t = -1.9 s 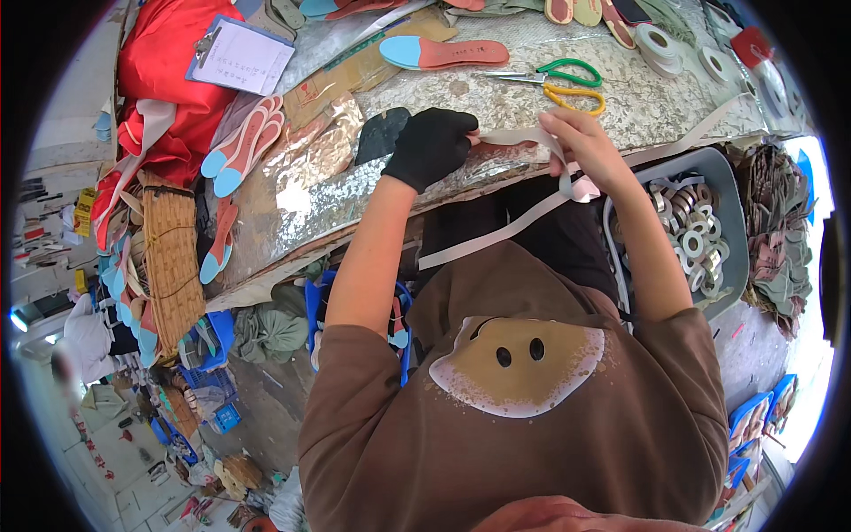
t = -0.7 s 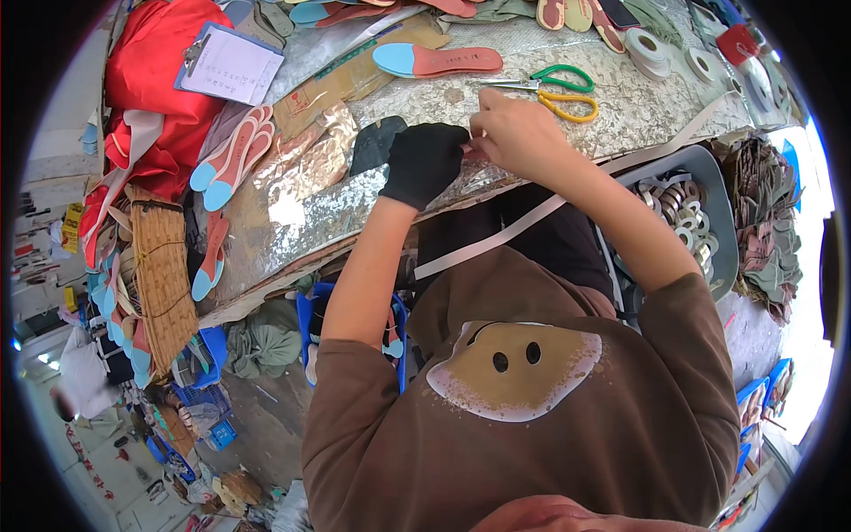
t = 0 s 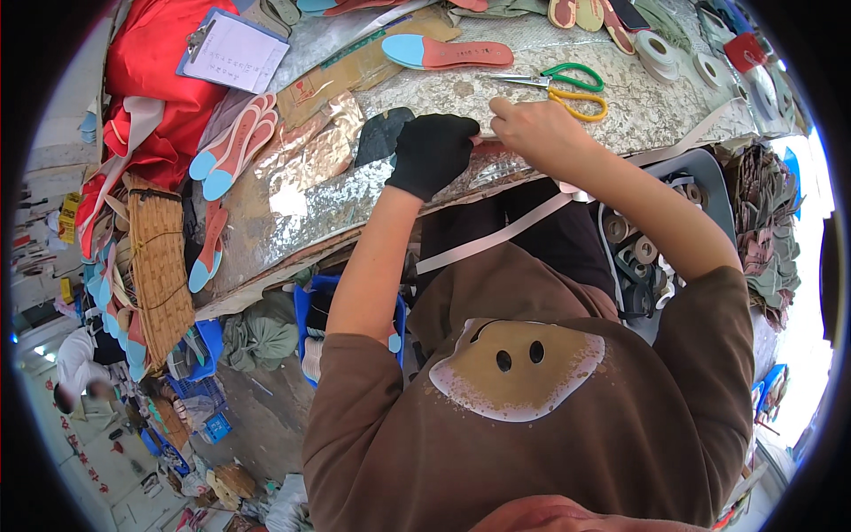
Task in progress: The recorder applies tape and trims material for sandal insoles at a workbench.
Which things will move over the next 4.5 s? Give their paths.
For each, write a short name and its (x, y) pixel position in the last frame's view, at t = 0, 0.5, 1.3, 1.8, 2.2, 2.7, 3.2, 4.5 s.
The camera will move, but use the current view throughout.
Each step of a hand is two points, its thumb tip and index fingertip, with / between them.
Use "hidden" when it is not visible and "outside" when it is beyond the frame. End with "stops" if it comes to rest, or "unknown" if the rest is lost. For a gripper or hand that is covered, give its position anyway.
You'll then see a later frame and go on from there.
red insole with blue toe: (476, 148) (502, 149) (448, 227) (465, 221) (461, 204) (437, 217) (348, 250) (375, 179)
green and yellow scissors: (553, 85) (553, 85) (553, 85) (553, 85) (553, 85) (553, 85) (553, 85) (550, 254)
long pale pink tape strip: (561, 198) (567, 194) (503, 190) (594, 195) (603, 194) (611, 201) (577, 208) (525, 199)
left hand: (472, 140)/(470, 137) (503, 148)/(492, 146) (451, 189)/(457, 187) (451, 168)/(463, 174) (492, 196)/(484, 182) (499, 189)/(479, 177) (425, 269)/(433, 236) (401, 160)/(403, 160)
right hand: (521, 134)/(516, 131) (534, 138)/(532, 134) (519, 191)/(522, 183) (485, 202)/(496, 191) (509, 204)/(516, 198) (515, 200)/(522, 198) (590, 195)/(592, 186) (550, 291)/(539, 204)

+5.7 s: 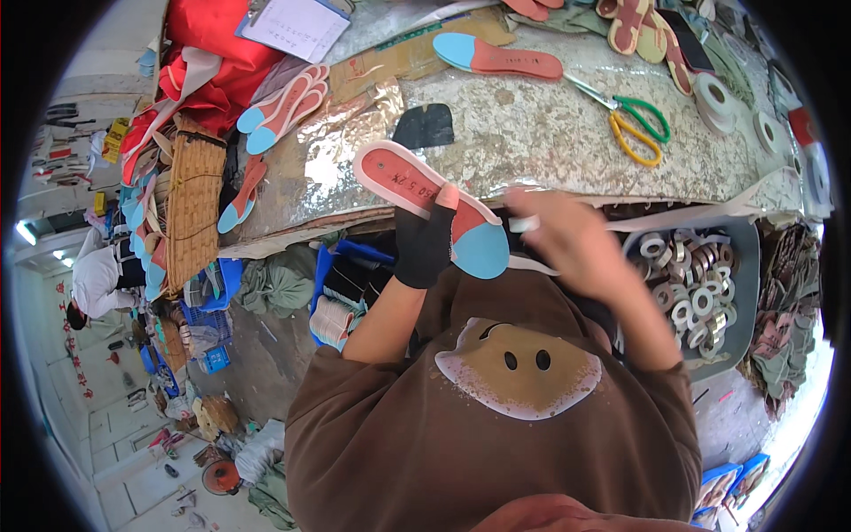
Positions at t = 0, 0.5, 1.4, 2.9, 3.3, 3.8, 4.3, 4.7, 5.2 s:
red insole with blue toe: (432, 202) (426, 238) (302, 159) stops
long pale pink tape strip: (625, 225) (625, 225) (544, 226) (650, 266) (671, 319) (647, 332) (580, 276) (606, 278) (677, 252)
left hand: (445, 190)/(444, 189) (355, 217)/(412, 207) (520, 252)/(520, 237) (264, 234)/(334, 262) (407, 214)/(484, 265) (489, 268)/(496, 253) (334, 277)/(328, 277) (379, 290)/(377, 268) (641, 272)/(644, 250)
right hand: (543, 220)/(533, 186) (475, 258)/(483, 252) (554, 238)/(553, 213) (608, 257)/(646, 240) (546, 315)/(582, 241) (805, 391)/(788, 400) (725, 483)/(720, 480) (739, 424)/(741, 420) (697, 279)/(687, 281)

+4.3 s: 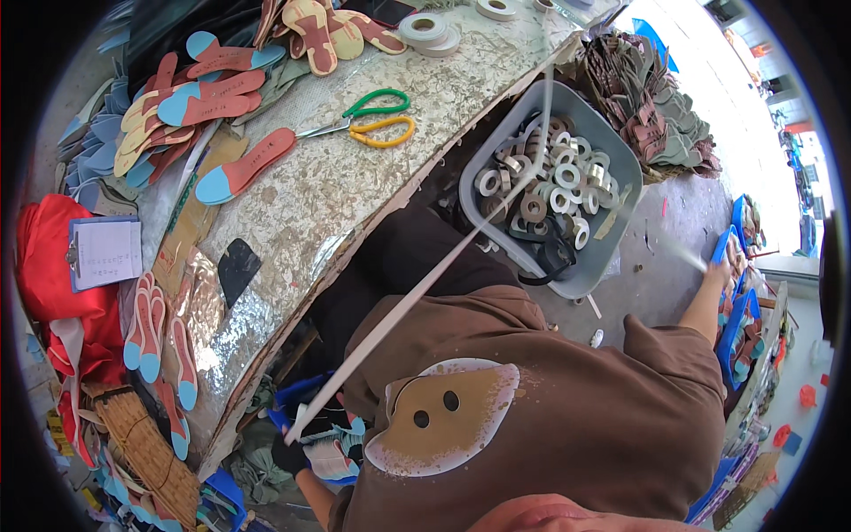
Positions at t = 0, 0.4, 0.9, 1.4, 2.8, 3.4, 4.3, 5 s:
long pale pink tape strip: (445, 263) (461, 247) (498, 170) (500, 158) (695, 296) (597, 235) (545, 183) (556, 195)
left hand: (289, 427)/(286, 431) (324, 410)/(309, 395) (490, 211)/(478, 194) (474, 197)/(473, 211) (427, 181)/(429, 193) (547, 183)/(538, 208) (530, 215)/(531, 212) (510, 217)/(512, 216)
right hand: (729, 253)/(723, 256) (690, 213)/(688, 209) (538, 169)/(532, 178) (480, 189)/(490, 177) (728, 281)/(725, 287) (627, 242)/(623, 233) (538, 212)/(552, 180) (599, 179)/(611, 173)

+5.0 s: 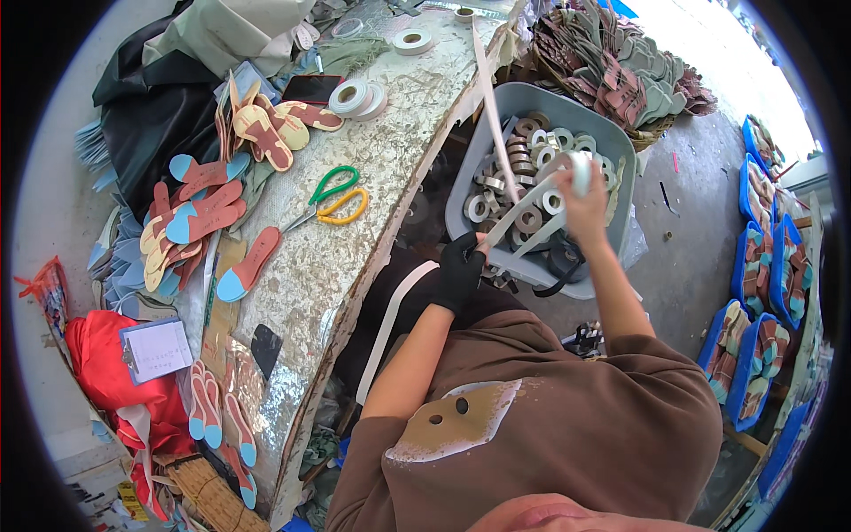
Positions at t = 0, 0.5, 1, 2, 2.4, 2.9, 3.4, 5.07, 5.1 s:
red insole with blue toe: (250, 265) (250, 265) (250, 265) (248, 265) (254, 269) (280, 312) (140, 417) (312, 314) (309, 317)
long pale pink tape strip: (521, 210) (578, 241) (484, 270) (372, 302) (379, 276) (380, 314) (391, 306) (288, 344) (286, 346)
left hand: (486, 245)/(490, 243) (479, 261)/(481, 254) (455, 249)/(448, 239) (277, 274)/(260, 265) (283, 260)/(258, 245) (302, 293)/(275, 283) (135, 424)/(129, 406) (289, 343)/(269, 339) (289, 341)/(269, 338)
right hand: (560, 177)/(571, 165) (671, 151)/(673, 144) (507, 175)/(486, 175) (331, 249)/(335, 251) (331, 214)/(333, 215) (323, 290)/(320, 284) (323, 276)/(310, 266) (227, 264)/(219, 291) (222, 266)/(215, 294)

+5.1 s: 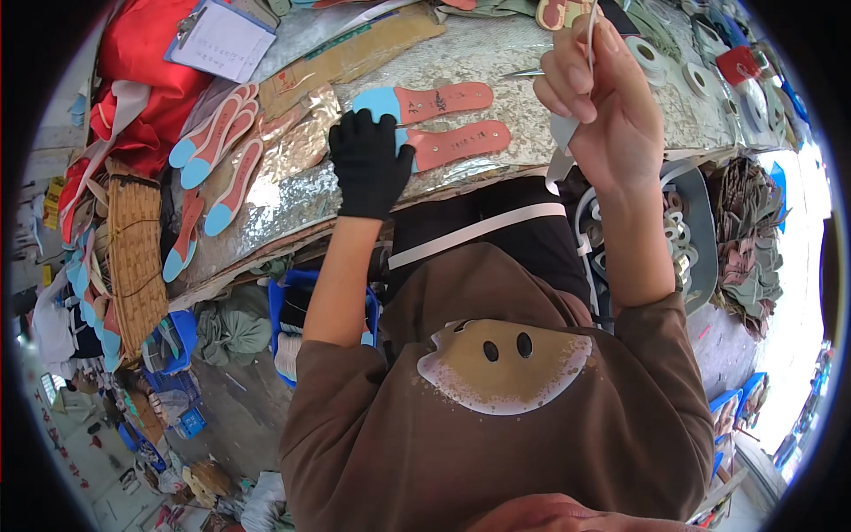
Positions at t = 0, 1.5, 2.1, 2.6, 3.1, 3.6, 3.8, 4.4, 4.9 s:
red insole with blue toe: (444, 145) (421, 142) (425, 143) (441, 143) (444, 138) (473, 148) (471, 153) (489, 180) (422, 215)
long pale pink tape strip: (558, 166) (487, 167) (491, 169) (497, 166) (501, 177) (518, 175) (521, 175) (549, 176) (485, 178)
left hand: (410, 145)/(395, 123) (400, 140)/(397, 131) (408, 133)/(402, 109) (411, 129)/(409, 124) (431, 128)/(441, 121) (464, 143)/(471, 137) (467, 146)/(471, 142) (507, 183)/(480, 178) (422, 187)/(425, 183)
right hand: (616, 42)/(577, 39) (422, 113)/(417, 97) (423, 122)/(416, 117) (448, 120)/(451, 113) (467, 125)/(462, 114) (502, 125)/(492, 119) (512, 127)/(503, 123) (527, 156)/(558, 152) (509, 178)/(509, 170)

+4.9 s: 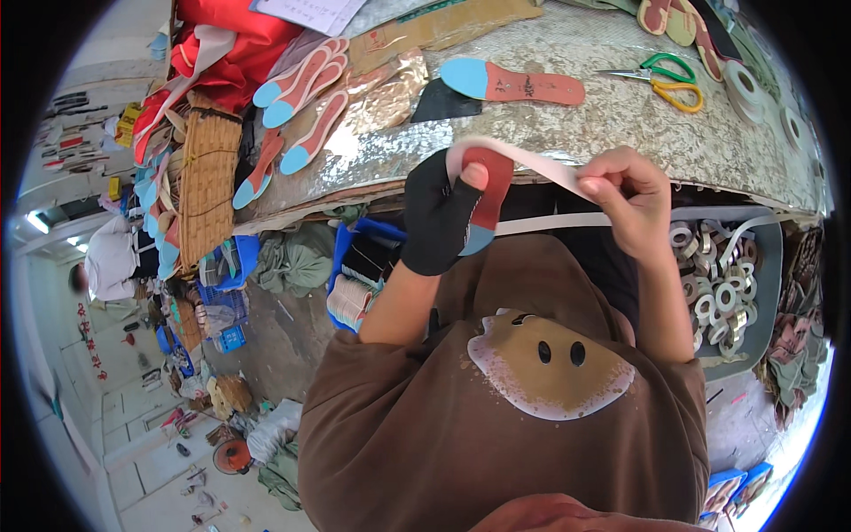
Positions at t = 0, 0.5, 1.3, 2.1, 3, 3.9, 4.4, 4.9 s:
red insole with blue toe: (484, 197) (488, 194) (470, 194) (447, 226) (431, 148) (447, 225) (464, 187) (419, 204)
green and yellow scissors: (652, 77) (652, 77) (652, 77) (652, 77) (596, 234) (555, 242) (641, 83) (641, 83)
long pale pink tape strip: (558, 173) (619, 220) (632, 220) (573, 263) (545, 215) stops
left hand: (487, 169)/(494, 166) (501, 154)/(504, 145) (518, 191)/(516, 174) (439, 252)/(468, 231) (442, 134)/(457, 139) (492, 209)/(483, 195) (476, 180)/(475, 176) (382, 164)/(397, 156)
right hand: (580, 179)/(581, 172) (508, 176)/(519, 170) (547, 186)/(539, 190) (607, 243)/(605, 232) (589, 258)/(594, 195) (547, 270)/(554, 231) (537, 212)/(532, 196) (480, 247)/(494, 245)

